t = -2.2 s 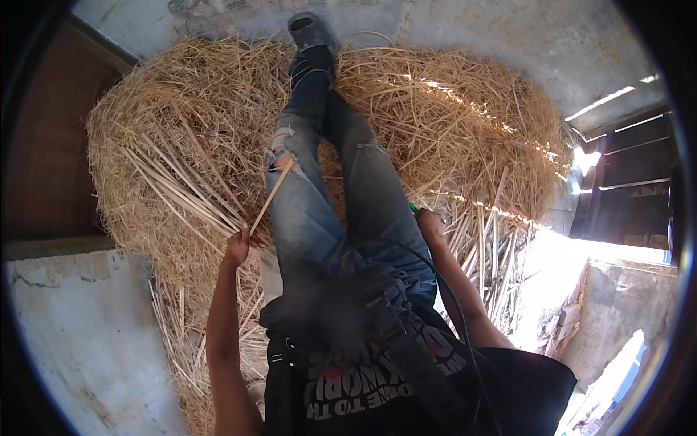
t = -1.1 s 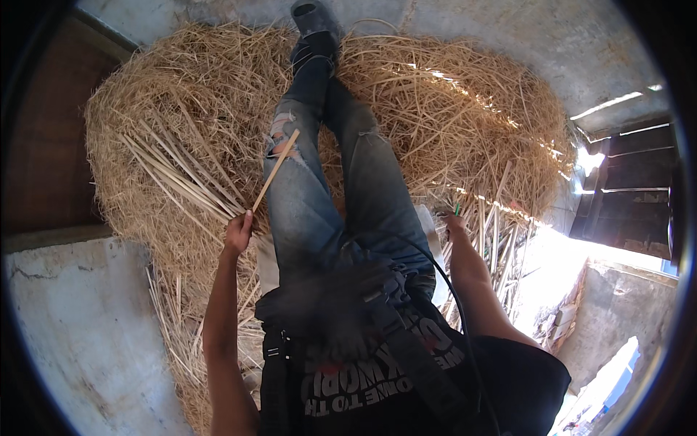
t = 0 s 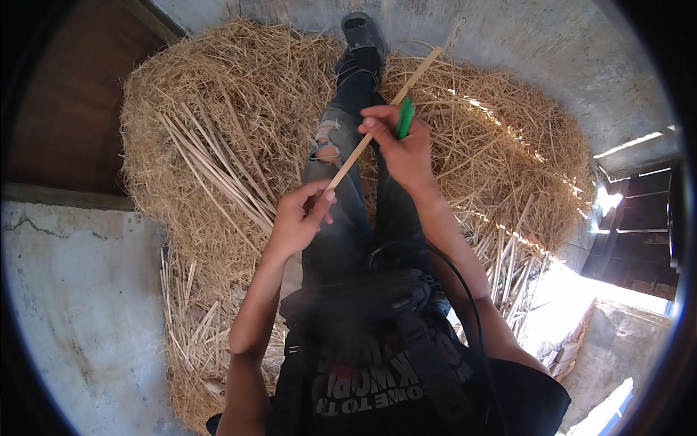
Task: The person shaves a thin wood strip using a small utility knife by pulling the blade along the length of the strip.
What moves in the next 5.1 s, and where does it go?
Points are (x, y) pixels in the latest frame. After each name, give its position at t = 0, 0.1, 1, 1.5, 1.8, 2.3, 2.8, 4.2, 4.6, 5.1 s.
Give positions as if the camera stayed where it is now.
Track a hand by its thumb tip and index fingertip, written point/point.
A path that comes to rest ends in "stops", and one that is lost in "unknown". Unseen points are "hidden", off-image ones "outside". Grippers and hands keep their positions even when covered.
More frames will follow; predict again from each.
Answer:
long thin wood strip: (351, 161) (346, 159) (341, 155) (337, 150) (348, 195) (332, 153) (332, 151) (383, 118) (353, 103) (335, 104)
green utility knife: (405, 118) (422, 119) (358, 183) (345, 176) (408, 110) (375, 116) (344, 175) (459, 105) (394, 116) (360, 130)
left hand: (330, 195)/(333, 186) (323, 201)/(327, 189) (328, 191)/(329, 178) (327, 195)/(330, 181) (326, 236)/(330, 223) (319, 192)/(320, 180) (326, 188)/(322, 175) (343, 198)/(366, 169) (320, 198)/(344, 178) (310, 202)/(328, 179)
right hand: (368, 122)/(366, 115) (383, 117)/(386, 109) (355, 195)/(363, 194) (358, 183)/(358, 178) (413, 123)/(418, 119) (389, 123)/(386, 121) (361, 179)/(360, 178) (400, 110)/(393, 86) (342, 127)/(344, 118) (323, 141)/(325, 131)

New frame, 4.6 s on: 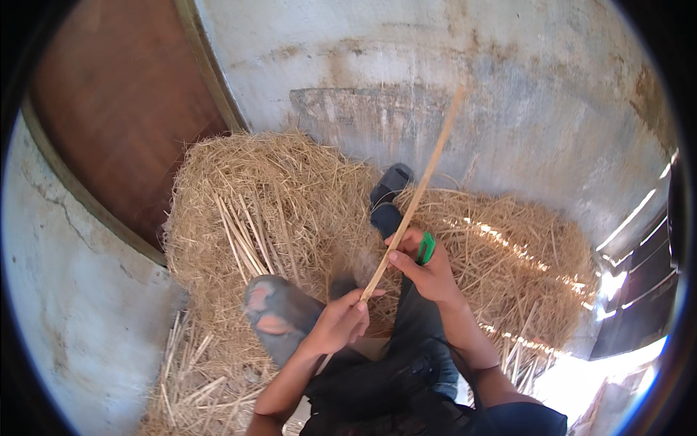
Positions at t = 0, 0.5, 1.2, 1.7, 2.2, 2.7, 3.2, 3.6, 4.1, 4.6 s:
long thin wood strip: (397, 238) (381, 235) (391, 261) (344, 164) (359, 180) (361, 190) (369, 207) (362, 188) (386, 226) (383, 204)
green utility knife: (426, 250) (398, 257) (471, 282) (511, 173) (388, 184) (379, 209) (405, 181) (377, 200) (456, 151) (465, 148)
left hand: (365, 303)/(382, 292) (352, 306)/(366, 291) (373, 301)/(380, 282) (335, 183)/(350, 171) (351, 191)/(361, 183) (356, 197)/(364, 189) (362, 223)/(371, 208) (359, 202)/(370, 192) (374, 246)/(382, 234) (376, 221)/(385, 212)
right hand: (390, 255)/(391, 249) (370, 262)/(372, 255) (446, 288)/(445, 281) (475, 184)/(476, 170) (384, 195)/(396, 194) (389, 217)/(393, 214) (414, 194)/(420, 192) (392, 208)/(396, 207) (455, 164)/(460, 165) (446, 150)/(450, 159)

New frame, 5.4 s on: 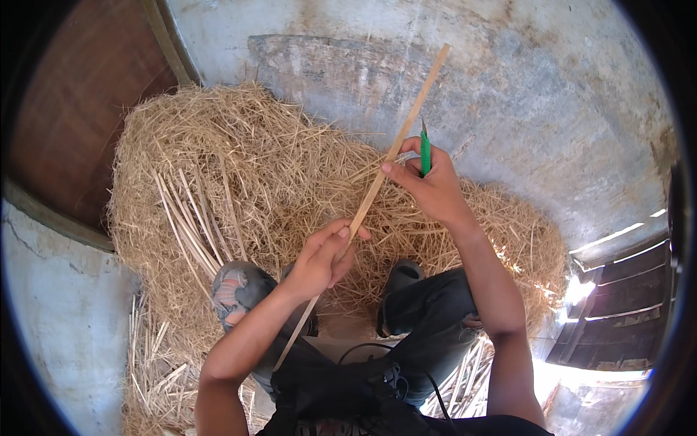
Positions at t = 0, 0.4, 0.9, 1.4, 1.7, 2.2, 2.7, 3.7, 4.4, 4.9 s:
long thin wood strip: (366, 205) (367, 205) (376, 199) (347, 199) (343, 205) (339, 204) (373, 255) (332, 212) (335, 212) (340, 218)
green utility knife: (425, 155) (423, 159) (436, 152) (373, 212) (361, 219) (358, 212) (492, 155) (366, 231) (378, 222) (357, 231)
left hand: (345, 228)/(366, 235) (352, 229)/(360, 245) (354, 234)/(374, 235) (338, 222)/(347, 198) (337, 224)/(348, 204) (333, 234)/(342, 206) (347, 287)/(361, 263) (325, 236)/(336, 218) (332, 234)/(339, 210) (342, 239)/(342, 212)
right hand: (386, 167)/(395, 160) (380, 172)/(394, 164) (403, 152)/(401, 156) (377, 222)/(388, 222) (375, 230)/(378, 224) (371, 222)/(375, 220) (490, 168)/(490, 171) (376, 234)/(338, 196) (371, 226)/(359, 189) (367, 240)/(371, 237)

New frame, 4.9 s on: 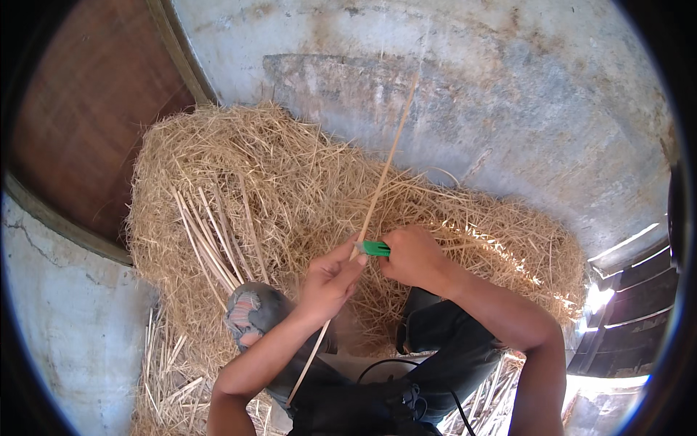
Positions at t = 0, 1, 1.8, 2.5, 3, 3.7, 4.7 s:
long thin wood strip: (360, 238) (388, 269) (359, 237) (361, 241) (409, 293) (403, 267) (392, 257)
green utility knife: (378, 250) (525, 182) (380, 250) (378, 250) (507, 168) (475, 170) (462, 175)
left hand: (363, 258)/(363, 232) (375, 299)/(381, 274) (359, 258)/(359, 231) (367, 261)/(365, 233) (384, 319)/(394, 289) (390, 292)/(397, 280) (381, 281)/(392, 270)
right hand: (387, 258)/(392, 255) (513, 192)/(518, 196) (391, 259)/(397, 256) (393, 261)/(395, 256) (499, 179)/(505, 181) (450, 163)/(443, 179) (438, 164)/(431, 195)

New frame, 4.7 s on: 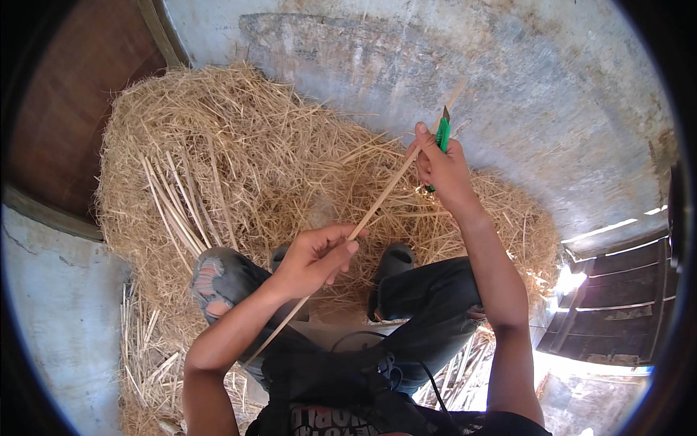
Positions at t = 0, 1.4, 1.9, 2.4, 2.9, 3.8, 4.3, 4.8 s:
long thin wood strip: (365, 220) (337, 205) (333, 227) (338, 236) (359, 225) (356, 224) (360, 218) (331, 220)
green utility knife: (442, 138) (364, 211) (389, 156) (420, 138) (484, 138) (431, 150) (455, 140) (360, 200)
left hand: (354, 245)/(365, 234) (337, 227)/(339, 208) (336, 237)/(337, 217) (339, 250)/(340, 232) (353, 248)/(358, 226) (351, 236)/(368, 232) (347, 235)/(362, 221) (329, 221)/(344, 208)
right hand: (418, 126)/(408, 158) (372, 219)/(378, 218) (393, 175)/(398, 177) (416, 159)/(424, 163) (459, 129)/(452, 135) (399, 149)/(388, 162) (426, 139)/(423, 144) (374, 208)/(380, 206)

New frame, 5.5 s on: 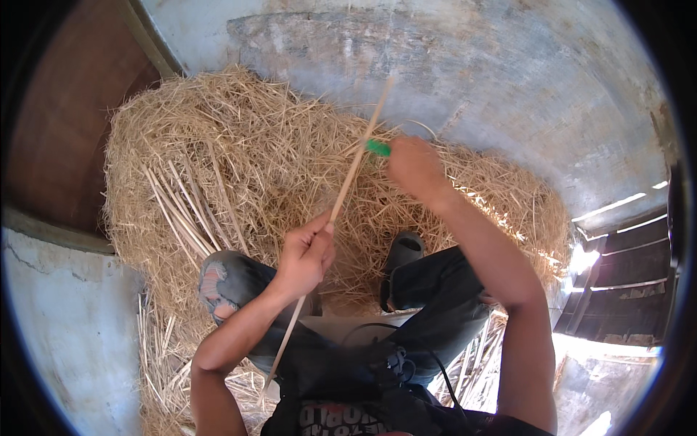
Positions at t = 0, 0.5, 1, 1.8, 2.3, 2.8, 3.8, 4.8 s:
long thin wood strip: (332, 221) (366, 238) (352, 225) (327, 211) (328, 213) (334, 219) (349, 225) (333, 222)
green utility knife: (380, 148) (475, 130) (450, 124) (383, 190) (362, 192) (369, 186) (477, 125) (379, 164)
left hand: (330, 225)/(342, 207) (350, 253)/(365, 237) (345, 231)/(365, 221) (321, 210)/(343, 200) (329, 215)/(340, 195) (336, 225)/(346, 207) (351, 238)/(354, 217) (339, 227)/(339, 209)
right hand: (397, 165)/(396, 161) (473, 144)/(478, 143) (441, 129)/(432, 92) (380, 189)/(350, 161) (375, 200)/(377, 192) (384, 193)/(386, 189) (473, 137)/(477, 140) (393, 172)/(394, 170)

